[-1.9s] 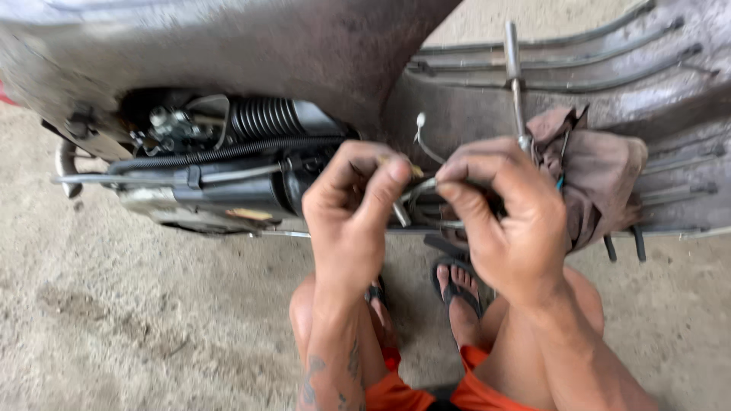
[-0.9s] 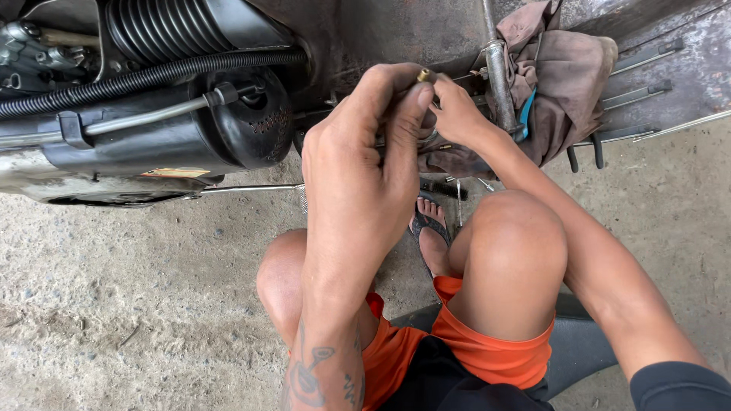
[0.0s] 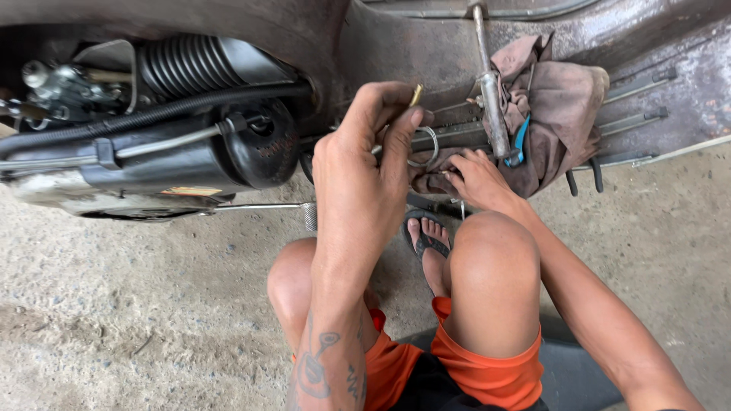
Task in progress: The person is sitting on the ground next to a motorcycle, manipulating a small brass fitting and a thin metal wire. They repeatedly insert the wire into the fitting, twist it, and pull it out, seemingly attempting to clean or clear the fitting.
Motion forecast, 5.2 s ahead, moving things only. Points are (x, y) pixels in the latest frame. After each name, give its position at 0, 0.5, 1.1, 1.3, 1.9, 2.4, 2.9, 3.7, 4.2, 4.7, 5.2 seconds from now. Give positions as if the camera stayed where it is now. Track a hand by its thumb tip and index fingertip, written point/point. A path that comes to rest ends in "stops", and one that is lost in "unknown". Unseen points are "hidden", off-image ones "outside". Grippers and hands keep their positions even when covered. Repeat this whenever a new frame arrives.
slim brass jet tube: (416, 96) (399, 110) (384, 114) (396, 116) (395, 120) (416, 122) (408, 118) (401, 121) (373, 113) (366, 130) (361, 143)
thick brass hex fitting: hidden (463, 123) (453, 97) (454, 106) (487, 106) (506, 111) (552, 221) (566, 124) (517, 128) (512, 101) (422, 110)
left hand: (414, 114)/(412, 102) (402, 117)/(403, 108) (389, 120)/(386, 99) (395, 121)/(393, 100) (398, 122)/(400, 109) (420, 127)/(420, 111) (418, 123)/(417, 109) (421, 141)/(406, 122) (377, 127)/(398, 100) (384, 123)/(396, 119) (405, 114)/(401, 133)
right hand: (449, 173)/(449, 169) (470, 128)/(458, 126) (449, 103)/(458, 89) (456, 109)/(462, 96) (505, 104)/(489, 85) (523, 95)/(492, 93) (563, 173)/(534, 177) (578, 123)/(557, 126) (522, 109)/(499, 104) (525, 94)/(498, 84) (432, 111)/(417, 105)

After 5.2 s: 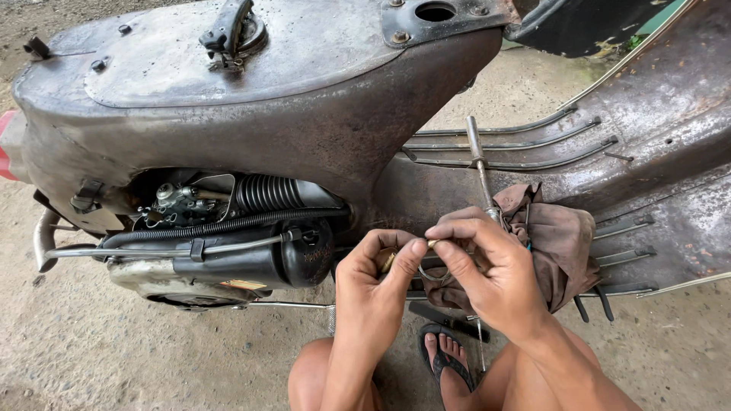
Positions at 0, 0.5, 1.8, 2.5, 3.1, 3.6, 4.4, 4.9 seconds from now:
slim brass jet tube: (388, 261) hidden (422, 253) (447, 314) (420, 257) (423, 252) (435, 257) (440, 261)
thick brass hex fitting: (433, 243) (499, 212) hidden (501, 286) (487, 230) (464, 243) (460, 254) (464, 257)
left hand: (421, 244)/(418, 257) (420, 230)/(413, 270) (435, 231)/(415, 273) (506, 301)/(507, 271) (420, 276)/(447, 227) (428, 257)/(431, 250) (435, 260)/(435, 254) (428, 263)/(442, 260)
right hand: (439, 245)/(429, 239) (496, 220)/(495, 216) (475, 283)/(474, 277) (506, 274)/(493, 279) (507, 235)/(496, 221) (472, 246)/(474, 232) (468, 252)/(472, 244) (474, 256)/(475, 248)

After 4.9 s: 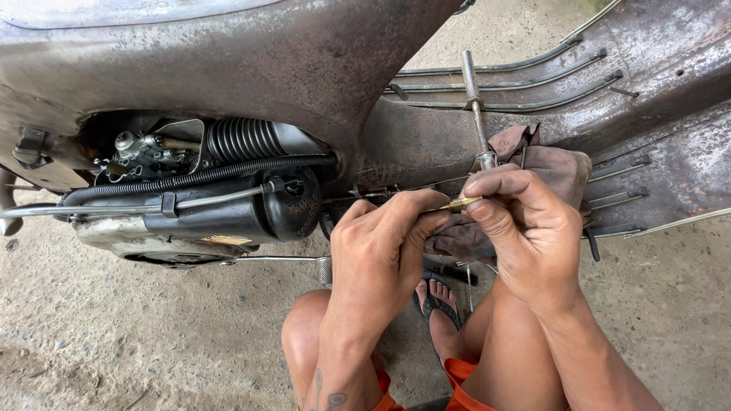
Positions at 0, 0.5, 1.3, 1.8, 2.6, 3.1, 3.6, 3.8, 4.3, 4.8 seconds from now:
slim brass jet tube: (440, 208) (430, 204) (443, 206) (430, 200) (421, 206) (414, 219) (390, 211) (400, 206) (394, 206) (382, 193)
thick brass hex fitting: (465, 202) (464, 198) (462, 203) (464, 192) (439, 203) (427, 216) (420, 201) (427, 191) (402, 195) (388, 179)
left hand: (426, 210)/(442, 206) (439, 207)/(438, 201) (430, 207)/(436, 204) (437, 206)/(443, 202) (411, 212)/(414, 224) (411, 224)/(412, 240) (403, 215)/(405, 205) (389, 214)/(388, 234) (408, 225)/(416, 192) (391, 192)/(391, 194)
right hand: (475, 201)/(476, 193) (477, 200)/(477, 189) (465, 204)/(455, 192) (466, 199)/(453, 192) (446, 206)/(437, 201) (433, 222)/(424, 213) (422, 207)/(418, 196) (425, 192)/(422, 189) (467, 167)/(460, 152) (443, 211)/(454, 202)

